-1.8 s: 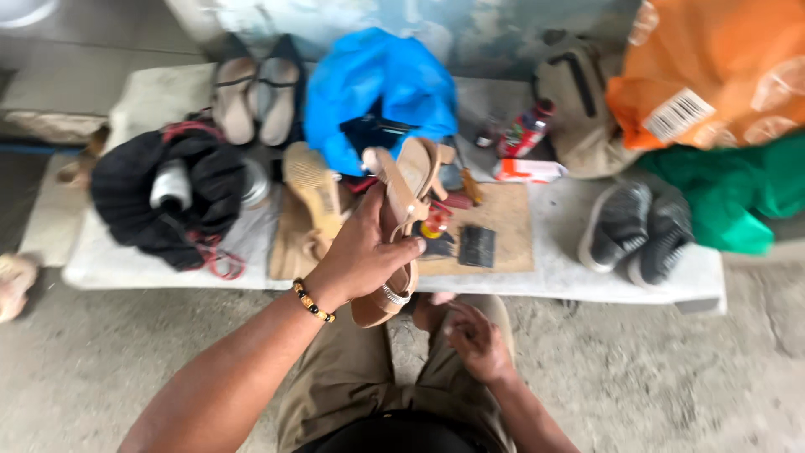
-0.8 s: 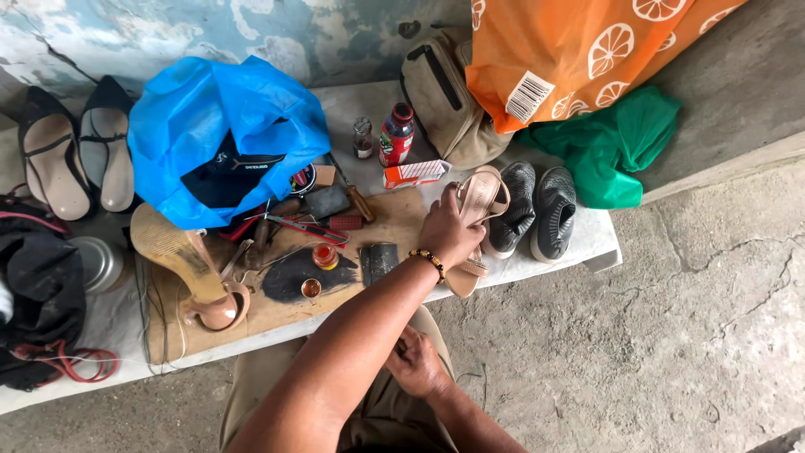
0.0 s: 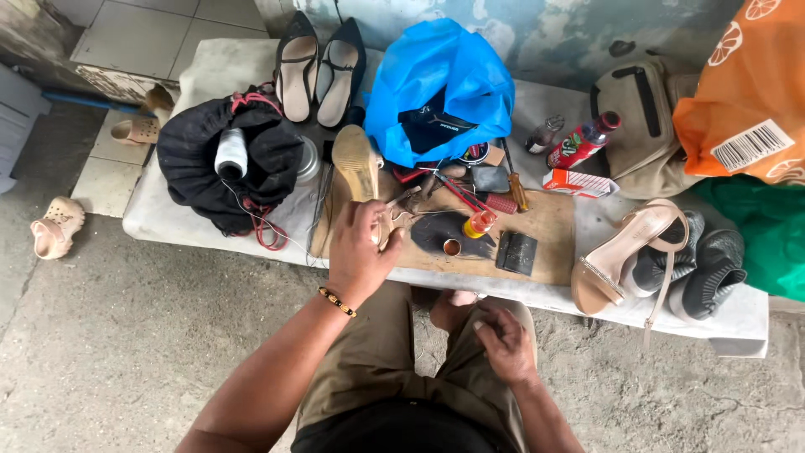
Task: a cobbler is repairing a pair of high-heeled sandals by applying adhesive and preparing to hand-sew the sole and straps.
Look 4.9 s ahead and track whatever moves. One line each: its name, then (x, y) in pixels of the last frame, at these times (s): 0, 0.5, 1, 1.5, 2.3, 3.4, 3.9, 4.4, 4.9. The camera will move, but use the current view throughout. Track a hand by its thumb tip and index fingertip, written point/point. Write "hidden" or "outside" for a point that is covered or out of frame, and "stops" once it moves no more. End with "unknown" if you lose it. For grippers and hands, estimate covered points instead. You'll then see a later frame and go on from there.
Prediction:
beige high-heeled sandal: (360, 186) (356, 185) (312, 275) (363, 254) (371, 316) (380, 323) (380, 321) (383, 314) (372, 328)
left hand: (396, 232)/(384, 210) (355, 219)/(352, 222) (254, 256)/(263, 242) (308, 254)/(338, 247) (371, 302)/(344, 300) (391, 323)/(366, 305) (384, 337)/(369, 313) (378, 325)/(366, 285) (351, 276)/(356, 254)
right hand: (478, 324)/(477, 307) (474, 324)/(472, 305) (454, 300)/(477, 242) (418, 312)/(438, 263) (373, 389)/(397, 313) (407, 322)/(421, 275) (424, 307)/(438, 272) (418, 306)/(424, 270) (384, 334)/(374, 306)

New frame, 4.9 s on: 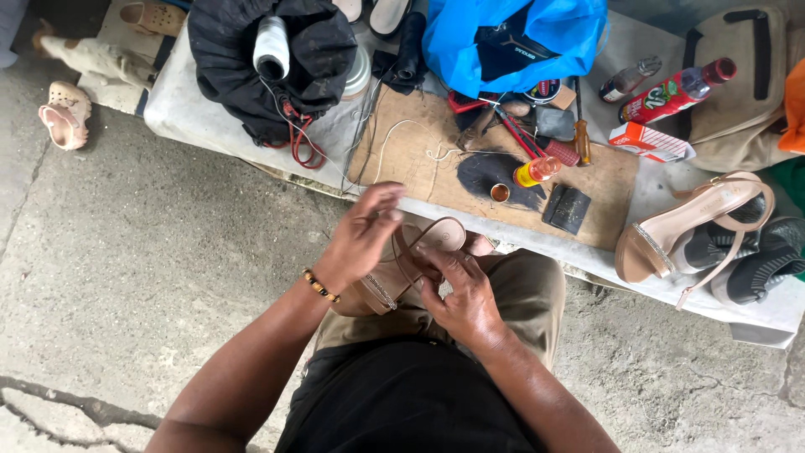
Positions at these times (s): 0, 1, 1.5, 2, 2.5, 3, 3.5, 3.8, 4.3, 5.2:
beige high-heeled sandal: (405, 267) (418, 262) (421, 254) stops
left hand: (397, 210)/(403, 187) (432, 237)/(447, 220) (428, 236)/(433, 227) (419, 248)/(414, 229) (419, 249)/(415, 230) (420, 247)/(415, 228) (419, 249)/(417, 230) (423, 255)/(419, 232) stops
right hand: (423, 275)/(419, 244) (465, 249)/(472, 213) (468, 248)/(475, 210) (490, 215)/(499, 192) (492, 203)/(504, 195) (512, 205)/(525, 176) (527, 238)/(528, 234) (461, 269)/(452, 227) (452, 278)/(436, 229) (456, 287)/(447, 253)

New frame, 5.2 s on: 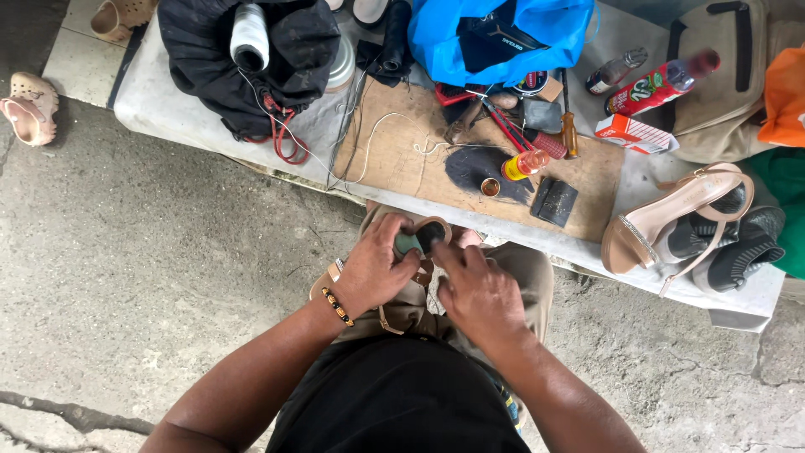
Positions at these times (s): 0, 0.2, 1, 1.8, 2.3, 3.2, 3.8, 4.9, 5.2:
left hand: (418, 252)/(413, 227) (417, 251)/(412, 227) (422, 236)/(415, 214) (418, 244)/(419, 211) (419, 242)/(415, 215) (425, 257)/(418, 246) (423, 261)/(418, 249) (433, 252)/(420, 236) (399, 255)/(392, 201)
right hand: (446, 284)/(436, 249) (450, 274)/(445, 234) (451, 274)/(459, 215) (435, 276)/(430, 250) (431, 283)/(427, 248) (428, 287)/(421, 237) (408, 297)/(426, 245) (431, 284)/(462, 217) (425, 277)/(461, 217)

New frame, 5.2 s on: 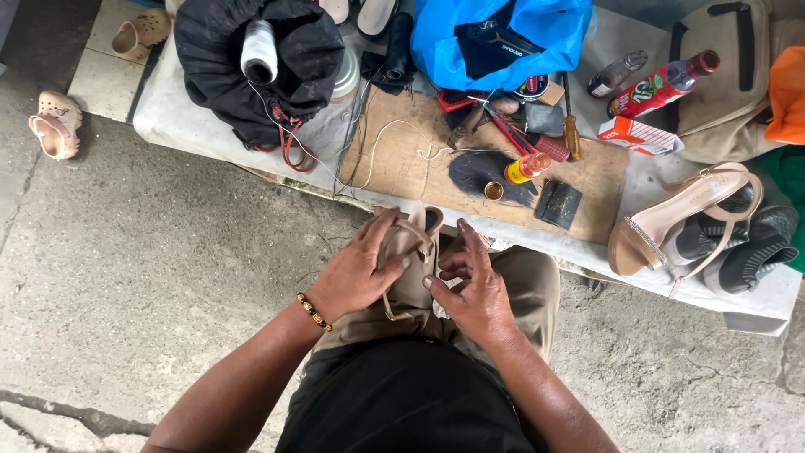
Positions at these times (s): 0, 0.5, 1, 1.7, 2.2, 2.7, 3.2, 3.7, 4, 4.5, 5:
beige high-heeled sandal: (407, 258) (400, 257) (394, 214) (404, 183) (410, 180) (401, 185) (400, 193) (398, 237) stops
left hand: (404, 258)/(398, 205) (396, 298)/(380, 282) (402, 253)/(380, 253) (412, 197)/(424, 169) (425, 203)/(434, 183) (423, 188)/(412, 183) (416, 192)/(399, 190) (409, 231)/(400, 223) stops
right hand: (431, 279)/(465, 220) (429, 290)/(458, 232) (457, 284)/(488, 231) (449, 248)/(478, 201) (438, 220)/(465, 174) (427, 224)/(452, 178) (431, 231)/(453, 184) (459, 247)/(470, 206) (491, 215)/(497, 198) (486, 201)/(497, 193) (494, 206)/(502, 177)

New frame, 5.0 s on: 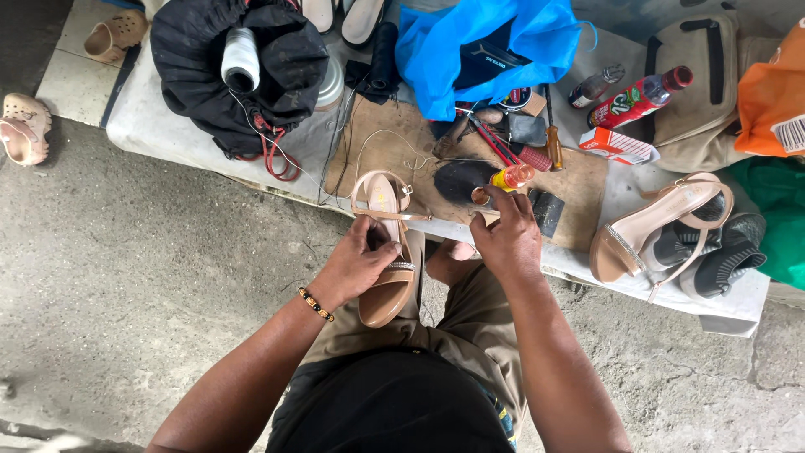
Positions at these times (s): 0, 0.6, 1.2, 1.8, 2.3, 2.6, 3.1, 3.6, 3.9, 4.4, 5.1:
beige high-heeled sandal: (387, 249) (390, 249) (390, 248) (391, 250) (392, 252) (392, 251) (392, 251) (404, 235) (433, 233) (446, 230) (427, 279)
left hand: (397, 245)/(387, 237) (396, 248)/(384, 236) (395, 249)/(387, 235) (384, 248)/(385, 237) (384, 251)/(387, 238) (383, 251)/(388, 239) (385, 251)/(387, 237) (393, 236)/(389, 221) (416, 242)/(411, 234) (427, 246)/(433, 233) (383, 261)/(411, 248)
right hand: (480, 216)/(487, 187) (479, 271)/(478, 229) (435, 277)/(412, 245) (433, 267)/(407, 243) (431, 280)/(413, 277) (430, 270)/(410, 242) (429, 281)/(412, 275) (426, 313)/(469, 240) (457, 292)/(494, 237) (471, 290)/(503, 238) (456, 288)/(451, 215)

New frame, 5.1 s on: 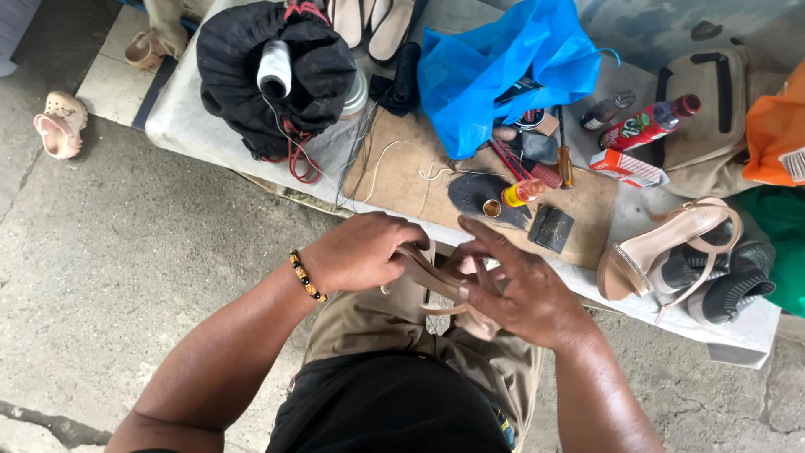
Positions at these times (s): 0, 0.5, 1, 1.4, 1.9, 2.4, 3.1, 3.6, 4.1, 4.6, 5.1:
beige high-heeled sandal: (438, 279) (437, 293) (421, 272) (410, 294) (405, 300) (403, 302) (403, 302) (404, 301) (404, 304) stops
small round glue cup: (492, 208) (492, 208) (492, 208) (492, 208) (492, 208) (492, 208) (495, 205) (496, 206) (492, 202) (480, 196) (480, 196)
left hand: (395, 260)/(422, 251) (414, 252)/(432, 230) (411, 221)/(380, 176) (442, 284)/(429, 190) (419, 271)/(426, 197) (408, 269)/(421, 199) (410, 268)/(424, 198) (411, 267)/(425, 198) (411, 270)/(425, 202) (410, 268)/(423, 203) (405, 269)/(420, 208)
right hand: (465, 288)/(464, 219) (471, 270)/(472, 240) (470, 263)/(452, 257) (409, 324)/(402, 289) (445, 284)/(456, 260) (479, 225)/(488, 208) (486, 223)/(498, 204) (489, 223)/(497, 202) (492, 218)/(500, 196) (477, 232)/(479, 211) (443, 304)/(426, 271)

